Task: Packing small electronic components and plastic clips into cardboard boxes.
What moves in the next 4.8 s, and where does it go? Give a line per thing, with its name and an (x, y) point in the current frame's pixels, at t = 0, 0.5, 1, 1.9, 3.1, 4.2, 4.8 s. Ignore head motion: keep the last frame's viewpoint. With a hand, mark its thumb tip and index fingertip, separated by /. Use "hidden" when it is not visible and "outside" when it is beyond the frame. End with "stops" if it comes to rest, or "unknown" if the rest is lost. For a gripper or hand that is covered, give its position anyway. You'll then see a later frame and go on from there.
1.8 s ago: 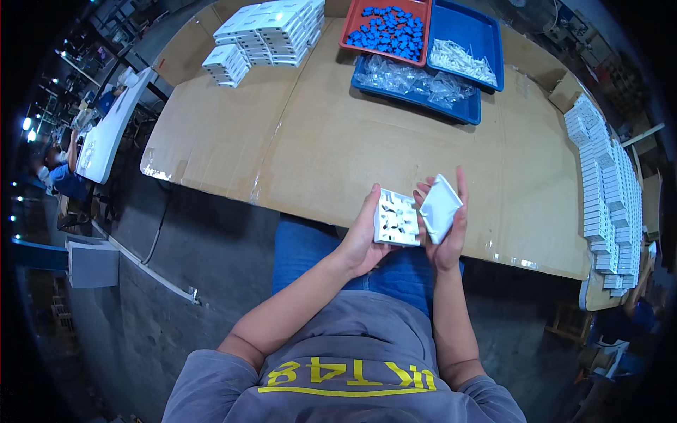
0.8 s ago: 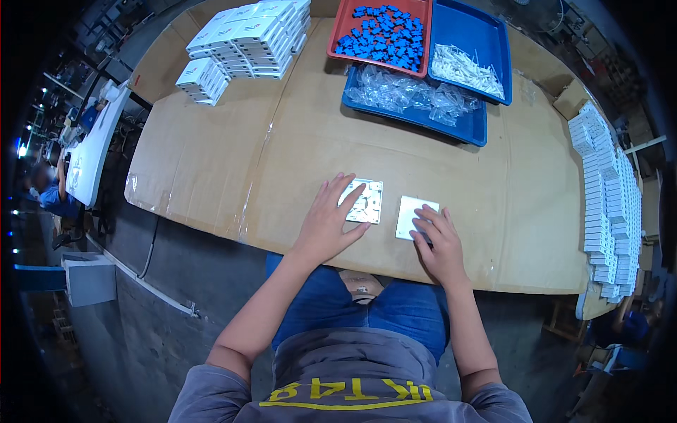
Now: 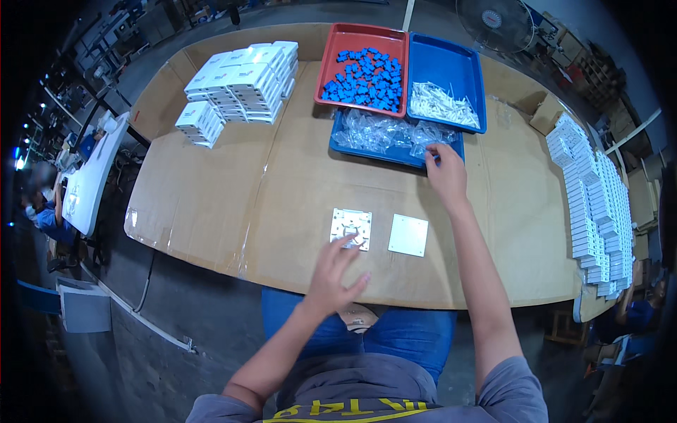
small clear plastic bag: hidden (423, 146) (401, 184) (376, 258) (363, 263) (365, 283) (363, 297)
left hand: (366, 274)/(360, 243) (364, 307)/(366, 287) (372, 240)/(361, 219) (374, 250)/(375, 257) (378, 277)/(371, 245) (367, 264)/(380, 281) (359, 277)/(382, 297)
right hand: (427, 155)/(430, 151) (429, 144)/(432, 143) (422, 180)/(418, 185) (388, 255)/(391, 252) (383, 251)/(373, 259) (381, 257)/(356, 257) (448, 128)/(444, 126)

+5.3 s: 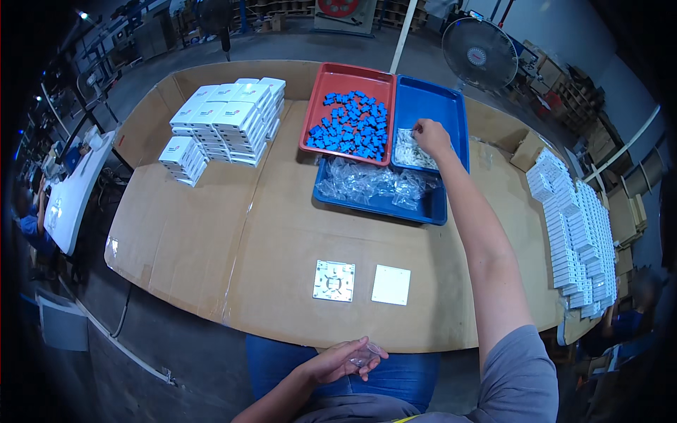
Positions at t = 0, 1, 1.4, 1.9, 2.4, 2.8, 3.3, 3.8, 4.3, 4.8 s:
small clear plastic bag: (366, 353) (353, 344) (346, 321) (358, 332) (358, 334) (359, 334) (358, 335) (355, 337) (359, 337) (358, 317)
small metal screw: hidden hidden (396, 292) (371, 319) hidden hidden hidden hidden hidden hidden
white plastic wall plug: hidden hidden hidden hidden hidden hidden hidden hidden (435, 134) (414, 251)
left hand: (365, 336)/(386, 356) (345, 326)/(370, 337) (333, 303)/(363, 308) (350, 313)/(373, 320) (348, 319)/(371, 323) (352, 318)/(371, 322) (344, 320)/(373, 323) (348, 323)/(373, 327) (351, 324)/(374, 325) (342, 304)/(369, 304)
right hand: (418, 131)/(417, 128) (440, 129)/(435, 127) (404, 291)/(404, 286) (381, 315)/(380, 310) (370, 329)/(362, 328) (359, 327)/(351, 329) (413, 222)/(406, 222) (428, 157)/(426, 153) (433, 137)/(433, 133) (421, 253)/(416, 246)

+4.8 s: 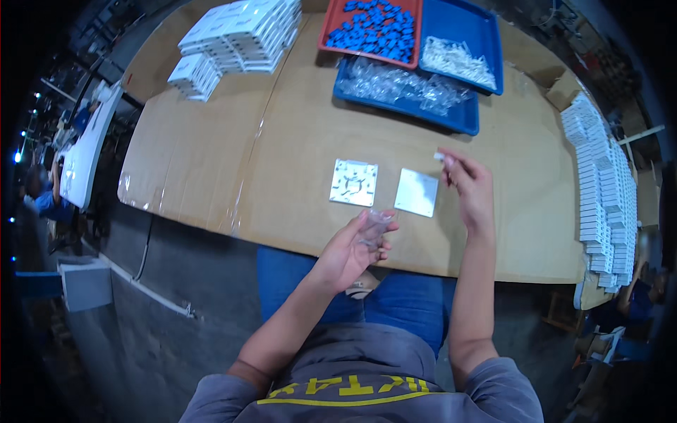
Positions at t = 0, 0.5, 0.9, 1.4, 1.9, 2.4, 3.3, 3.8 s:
small clear plastic bag: (374, 227) (376, 243) (377, 253) (377, 254) (379, 249) (377, 247) (384, 253) (383, 250)
white plastic wall plug: (439, 158) (397, 226) (387, 244) (371, 261) (372, 258) (369, 257) (376, 259) (378, 258)
left hand: (357, 211)/(387, 213) (364, 222)/(393, 231) (373, 232)/(394, 240) (365, 232)/(390, 236) (370, 230)/(392, 235) (367, 229)/(396, 236) (382, 236)/(403, 248) (374, 235)/(401, 240)
right hand: (447, 160)/(441, 152) (406, 223)/(407, 215) (391, 244)/(382, 243) (378, 240)/(367, 241) (384, 232)/(367, 233) (437, 122)/(427, 125) (439, 49)/(444, 46) (469, 14)/(464, 17)

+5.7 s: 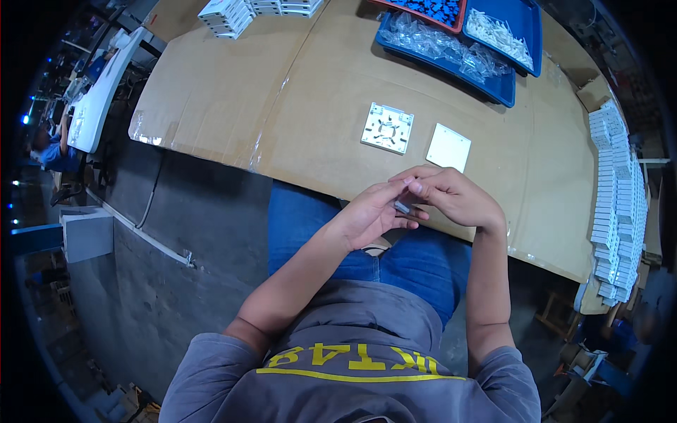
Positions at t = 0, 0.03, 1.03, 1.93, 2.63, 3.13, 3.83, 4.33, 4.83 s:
small clear plastic bag: (406, 202) (406, 202) (407, 198) (407, 212) (408, 185) (405, 169) (409, 180) (415, 169) (407, 186)
white plastic wall plug: (402, 207) (402, 207) (396, 203) (398, 216) (399, 196) (397, 181) hidden hidden hidden
white plastic wall plug: hidden hidden hidden (499, 35) (495, 71) (441, 147) hidden hidden hidden
left hand: (403, 176)/(424, 186) (403, 176)/(424, 186) (407, 183)/(426, 188) (409, 196)/(428, 205) (396, 169)/(424, 176) (394, 152)/(418, 161) (405, 161)/(420, 171) (410, 173)/(429, 170) (402, 163)/(419, 177)
right hand: (415, 182)/(401, 185) (412, 185)/(398, 187) (488, 87)/(479, 88) (499, 37)/(498, 32) (502, 71)/(495, 66) (441, 147)/(442, 141) (420, 175)/(409, 173) (430, 166)/(417, 160) (418, 180)/(408, 178)

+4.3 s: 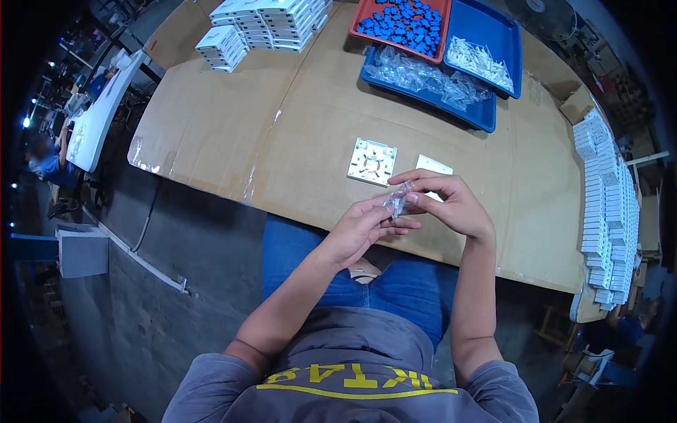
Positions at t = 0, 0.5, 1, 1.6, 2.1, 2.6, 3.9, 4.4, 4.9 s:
small clear plastic bag: (397, 201) (389, 217) (387, 215) (385, 209) (390, 219) (385, 219) (386, 223) (397, 212) (400, 210)
thin clear plastic sleeve: hidden hidden hidden hidden hidden (538, 61) (394, 213) hidden hidden
left hand: (392, 205)/(411, 201) (384, 196)/(402, 208) (384, 194)/(403, 203) (378, 194)/(403, 199) (388, 208)/(406, 208) (385, 206)/(402, 204) (383, 201)/(401, 214) (393, 210)/(408, 218) (393, 208)/(394, 200)
right hand: (410, 198)/(398, 192) (399, 211)/(390, 210) (397, 205)/(384, 209) (447, 140)/(438, 140) (503, 80)/(501, 72) (553, 73)/(552, 65) (400, 213)/(397, 210) (410, 210)/(408, 206) (402, 215)/(409, 205)

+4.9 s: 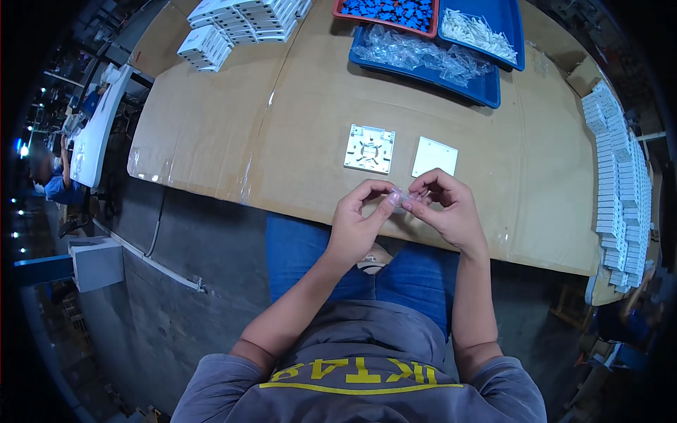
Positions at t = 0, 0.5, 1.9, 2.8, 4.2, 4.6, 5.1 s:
left hand: (395, 197)/(396, 188) (382, 191)/(384, 186) (388, 196)/(388, 189) (394, 203)/(395, 196) (388, 200)/(393, 196) stops
right hand: (405, 205)/(411, 193) (403, 196)/(402, 188) (405, 196)/(405, 190) (405, 205)/(406, 200) (400, 208)/(403, 185) (403, 201)/(402, 187) (399, 199)/(407, 180)

